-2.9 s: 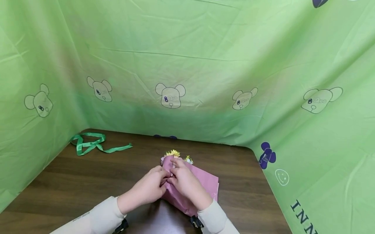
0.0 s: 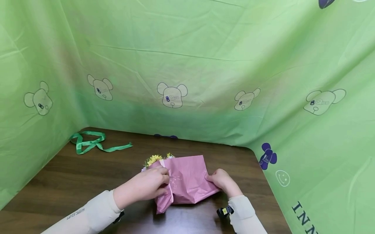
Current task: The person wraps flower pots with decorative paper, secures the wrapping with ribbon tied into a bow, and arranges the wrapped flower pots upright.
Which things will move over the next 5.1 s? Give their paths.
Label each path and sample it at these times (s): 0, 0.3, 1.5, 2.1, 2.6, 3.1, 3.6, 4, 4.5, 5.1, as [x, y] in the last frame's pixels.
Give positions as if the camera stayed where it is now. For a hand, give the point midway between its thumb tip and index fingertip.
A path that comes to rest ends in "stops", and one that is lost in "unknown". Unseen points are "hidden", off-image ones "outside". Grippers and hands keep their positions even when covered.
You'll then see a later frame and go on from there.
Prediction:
left hand: [169, 192] [172, 191] [175, 188] [175, 189] [176, 188] [176, 190] [177, 190] [179, 190] [181, 190] [185, 191]
right hand: [213, 182] [213, 182] [214, 179] [212, 176] [212, 175] [205, 174] [198, 175] [193, 176] [187, 178] [186, 180]

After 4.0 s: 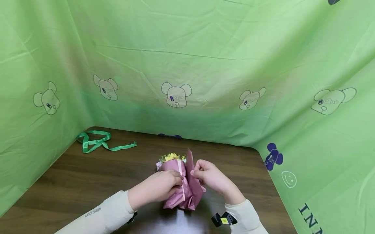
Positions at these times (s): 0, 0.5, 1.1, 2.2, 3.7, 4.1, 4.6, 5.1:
left hand: [183, 190] [185, 190] [189, 191] [189, 198] [183, 184] [183, 188] stops
right hand: [197, 176] [191, 178] [190, 180] [187, 185] [187, 193] [188, 204] [190, 208] [187, 216]

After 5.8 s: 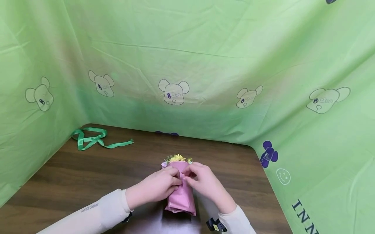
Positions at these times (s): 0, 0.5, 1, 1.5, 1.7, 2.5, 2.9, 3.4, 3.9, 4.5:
left hand: [183, 188] [179, 191] [177, 193] [176, 191] [176, 193] [175, 196] [150, 157] [117, 144] [119, 148] [133, 136]
right hand: [187, 179] [182, 186] [181, 188] [180, 186] [180, 188] stops

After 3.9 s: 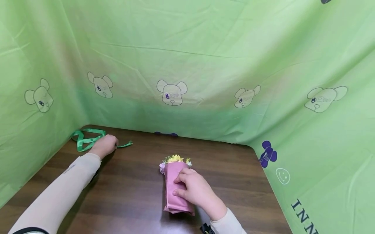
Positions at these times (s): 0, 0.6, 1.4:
left hand: [118, 148] [132, 137] unknown

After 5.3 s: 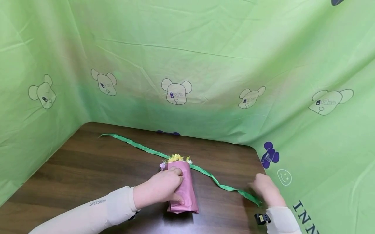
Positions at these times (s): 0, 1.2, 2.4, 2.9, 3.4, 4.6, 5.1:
green satin ribbon: hidden [194, 168] [165, 159] [161, 165] hidden [164, 165] [164, 165]
left hand: [184, 196] [173, 173] [128, 155] [117, 174] unknown

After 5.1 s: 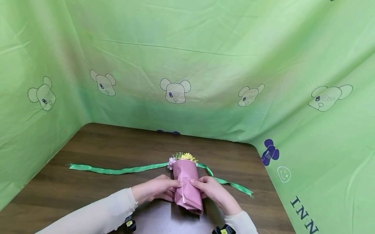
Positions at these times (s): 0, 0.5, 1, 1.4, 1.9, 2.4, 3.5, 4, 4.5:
flowers wrapped in pink paper: [186, 183] [185, 178] [183, 177] [185, 190] [182, 162] [178, 149] [176, 153] [178, 156] [179, 169]
green satin ribbon: [163, 165] [163, 165] [163, 165] [163, 165] [163, 165] [163, 165] [163, 165] [160, 170] [165, 180]
left hand: [185, 190] [184, 185] [181, 185] [182, 197] [180, 169] [176, 152] [173, 154] [174, 158] [177, 171]
right hand: [196, 186] [196, 180] [193, 179] [196, 190] [193, 163] [187, 150] [186, 153] [188, 158] [190, 171]

